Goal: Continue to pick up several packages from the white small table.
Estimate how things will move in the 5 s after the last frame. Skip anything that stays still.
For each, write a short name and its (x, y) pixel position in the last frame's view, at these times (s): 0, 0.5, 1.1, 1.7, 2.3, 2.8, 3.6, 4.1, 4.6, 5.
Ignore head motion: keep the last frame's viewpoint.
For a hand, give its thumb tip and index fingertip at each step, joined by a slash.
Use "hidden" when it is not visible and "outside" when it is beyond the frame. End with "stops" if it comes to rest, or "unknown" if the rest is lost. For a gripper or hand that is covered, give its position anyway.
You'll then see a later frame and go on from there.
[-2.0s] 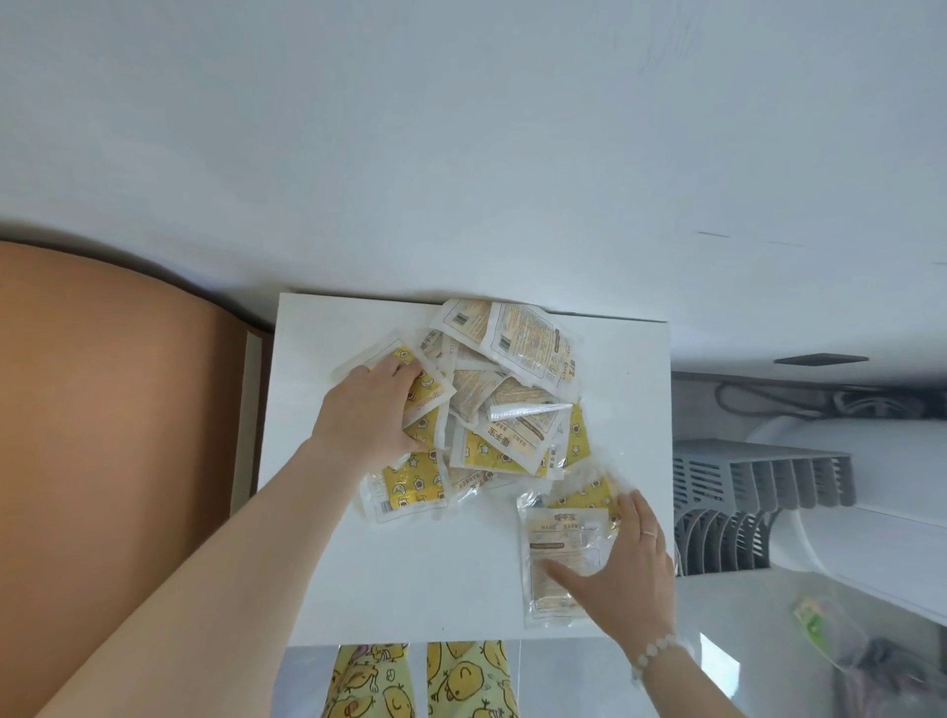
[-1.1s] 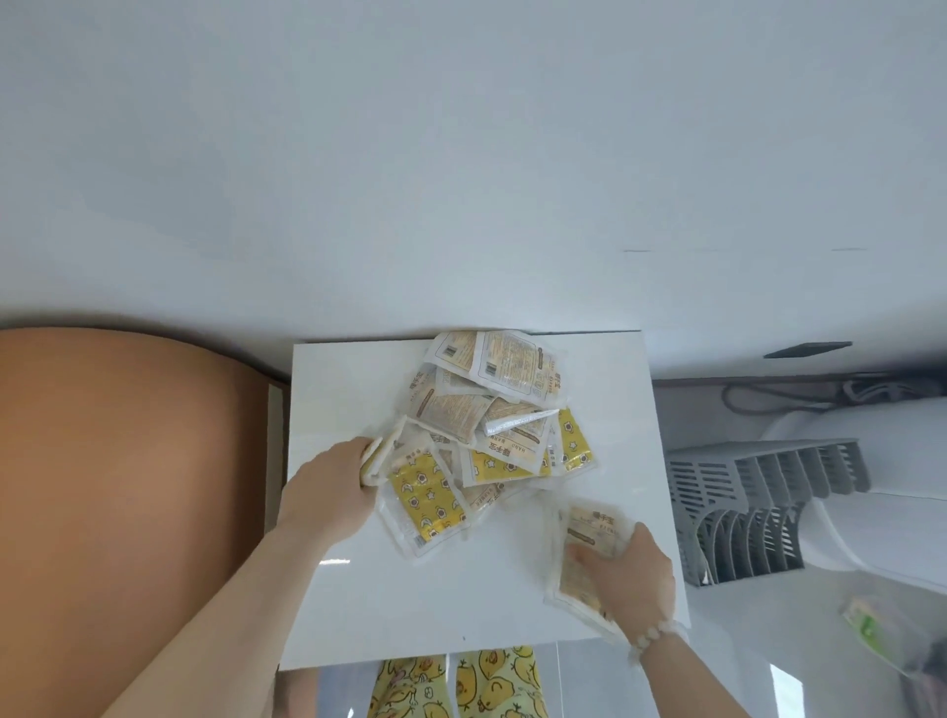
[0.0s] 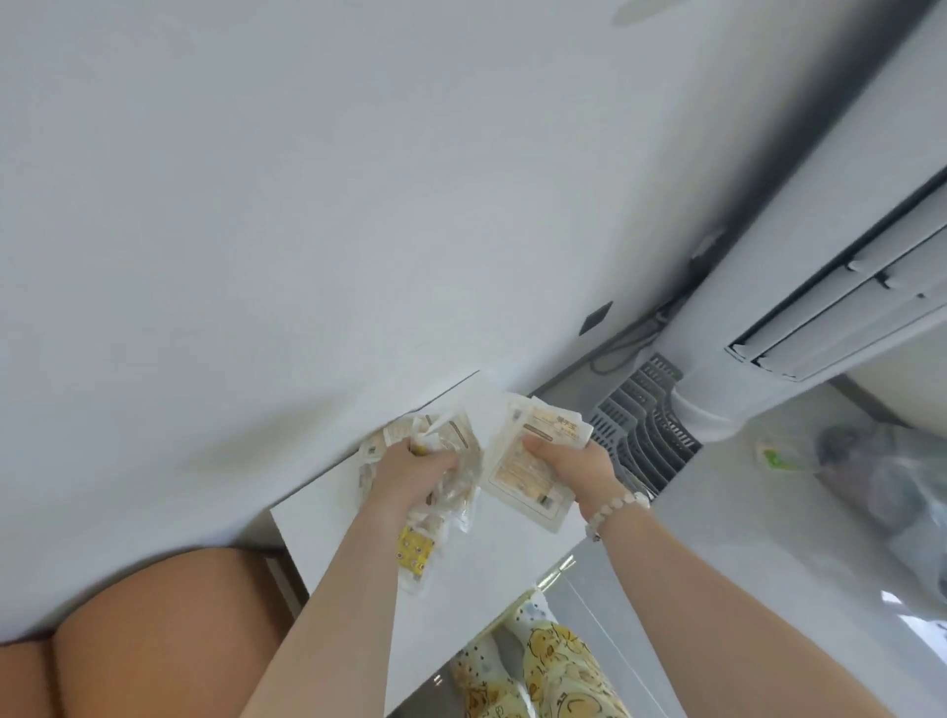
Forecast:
stack of beige-labelled clear packets: (533, 459) (691, 490) outside outside hidden hidden hidden hidden hidden hidden
crumpled bunch of beige and yellow packets: (448, 459) (611, 442) outside outside hidden hidden hidden hidden hidden hidden
left hand: (454, 463)/(442, 461) (624, 444)/(618, 440) outside outside unknown
right hand: (521, 439)/(540, 440) (680, 463)/(696, 466) outside outside unknown

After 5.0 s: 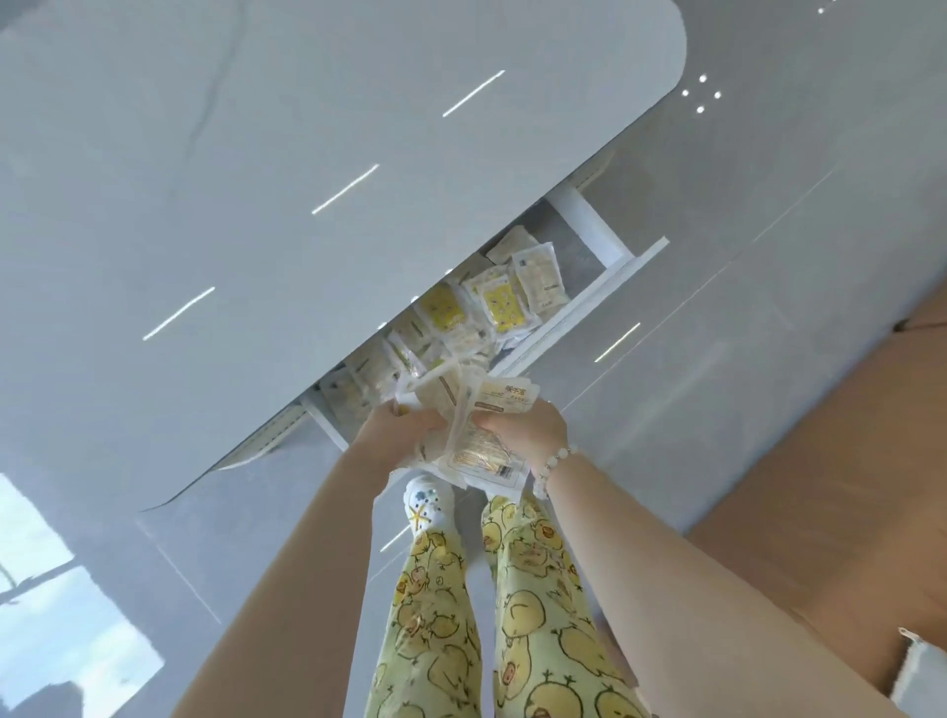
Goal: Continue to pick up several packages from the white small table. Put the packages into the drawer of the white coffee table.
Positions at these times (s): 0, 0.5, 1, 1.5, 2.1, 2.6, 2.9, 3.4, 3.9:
stack of beige-labelled clear packets: (496, 432) (487, 347) (499, 313) (504, 312) (494, 284) hidden hidden hidden hidden
crumpled bunch of beige and yellow packets: (440, 407) (444, 354) (463, 328) (466, 330) (460, 318) hidden hidden hidden hidden
left hand: (445, 414)/(435, 408) (453, 354)/(442, 354) (468, 322)/(460, 324) (464, 327)/(419, 323) (430, 310)/(428, 317) (220, 295)/(201, 300) outside unknown
right hand: (469, 414)/(487, 414) (466, 341)/(476, 338) (486, 320)/(501, 308) (492, 322)/(515, 267) (481, 314)/(482, 294) (281, 215)/(297, 250) outside unknown

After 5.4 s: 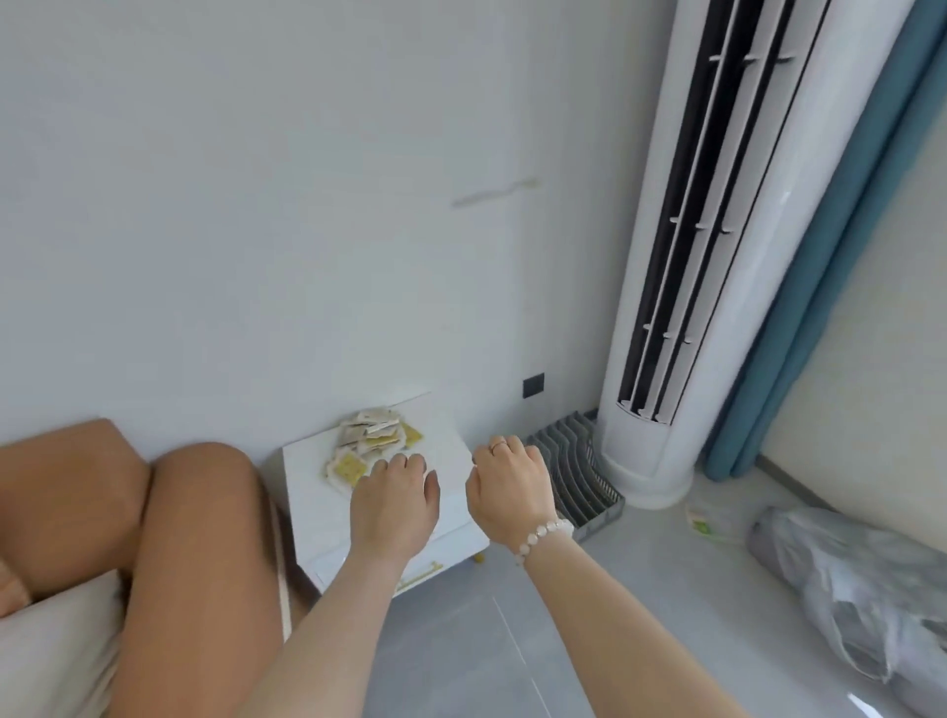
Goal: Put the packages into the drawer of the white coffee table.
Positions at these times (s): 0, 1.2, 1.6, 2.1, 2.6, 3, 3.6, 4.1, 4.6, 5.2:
stack of yellow cartoon packets: (373, 420) (373, 420) (373, 420) (373, 420) (363, 420) (367, 421) (388, 410) (399, 407) (429, 410) (412, 417)
loose bunch of yellow cartoon packets: hidden hidden (362, 434) (362, 434) (365, 437) (373, 433) (382, 430) (388, 427) (406, 422) (366, 409)
left hand: (424, 498)/(415, 497) (324, 368)/(321, 385) (325, 375)/(324, 391) (320, 398)/(315, 406) (374, 424)/(339, 425) (384, 426)/(355, 422) (392, 437)/(369, 421) (375, 429)/(375, 420) (384, 421)/(394, 418) (362, 409)/(352, 409)
right hand: (482, 466)/(484, 485) (372, 363)/(379, 376) (380, 355)/(384, 362) (387, 370)/(394, 369) (348, 425)/(380, 411) (361, 416)/(377, 414) (384, 413)/(387, 411) (401, 412)/(398, 410) (424, 413)/(424, 413) (408, 409)/(406, 407)

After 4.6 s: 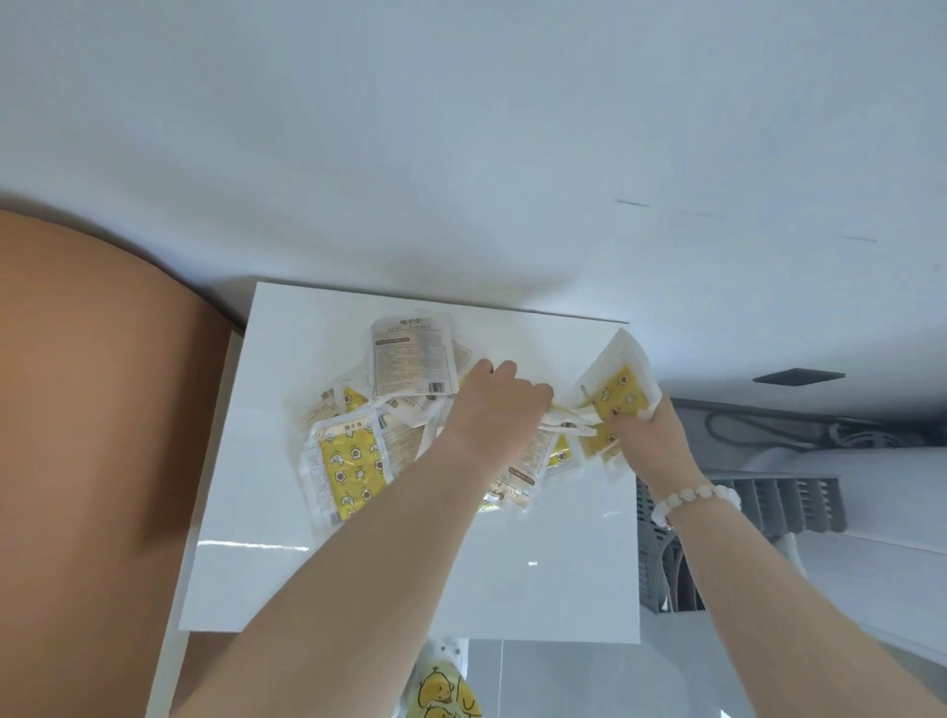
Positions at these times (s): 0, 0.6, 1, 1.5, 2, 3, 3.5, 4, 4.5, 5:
stack of yellow cartoon packets: (618, 394) (609, 528) (678, 580) outside outside hidden hidden hidden hidden hidden
loose bunch of yellow cartoon packets: (559, 420) (488, 456) (497, 434) (847, 586) outside hidden hidden hidden hidden hidden
left hand: (509, 395)/(536, 391) (475, 461)/(438, 486) (518, 444)/(457, 446) outside/(909, 609) outside unknown
right hand: (611, 421)/(607, 407) (622, 549)/(612, 508) (714, 580)/(661, 531) outside outside unknown

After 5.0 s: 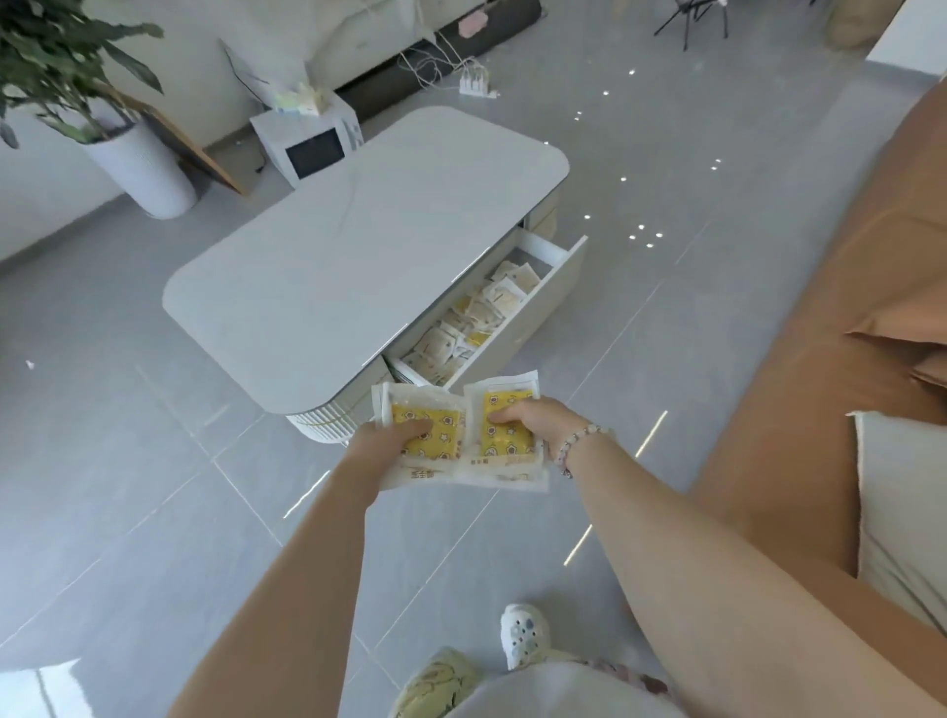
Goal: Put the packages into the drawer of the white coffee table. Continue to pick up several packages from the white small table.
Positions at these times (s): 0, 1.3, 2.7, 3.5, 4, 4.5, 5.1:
stack of yellow cartoon packets: (505, 429) (540, 222) (473, 309) (476, 323) (474, 295) (474, 295) hidden
loose bunch of yellow cartoon packets: (423, 434) (491, 216) (456, 326) (458, 342) (456, 329) (456, 329) hidden
left hand: (432, 423)/(420, 428) (498, 221)/(493, 228) (457, 324)/(452, 332) (458, 345)/(438, 356) (407, 290)/(404, 295) (300, 175)/(300, 195) (223, 324)/(243, 354)
right hand: (480, 422)/(488, 427) (525, 229)/(528, 237) (473, 316)/(475, 315) (482, 327)/(482, 306) (433, 253)/(427, 252) (333, 128)/(334, 142) (229, 246)/(222, 263)

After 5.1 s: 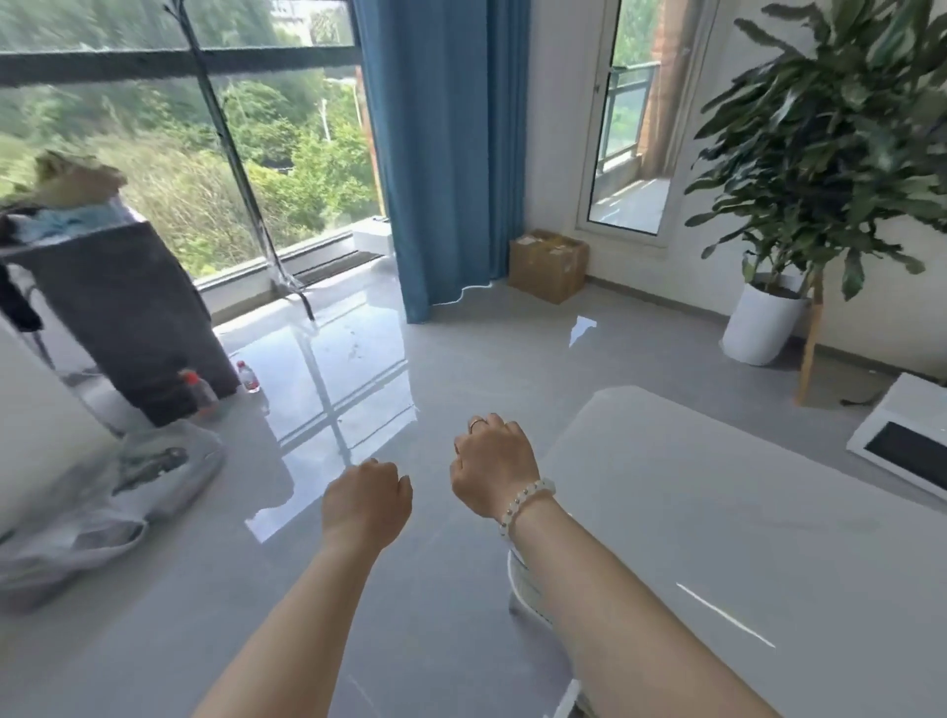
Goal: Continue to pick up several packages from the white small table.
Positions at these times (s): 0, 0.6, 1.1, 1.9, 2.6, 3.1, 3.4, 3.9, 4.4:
left hand: (399, 466)/(389, 488) outside outside outside unknown
right hand: (460, 446)/(462, 443) (8, 485)/(40, 481) outside outside unknown

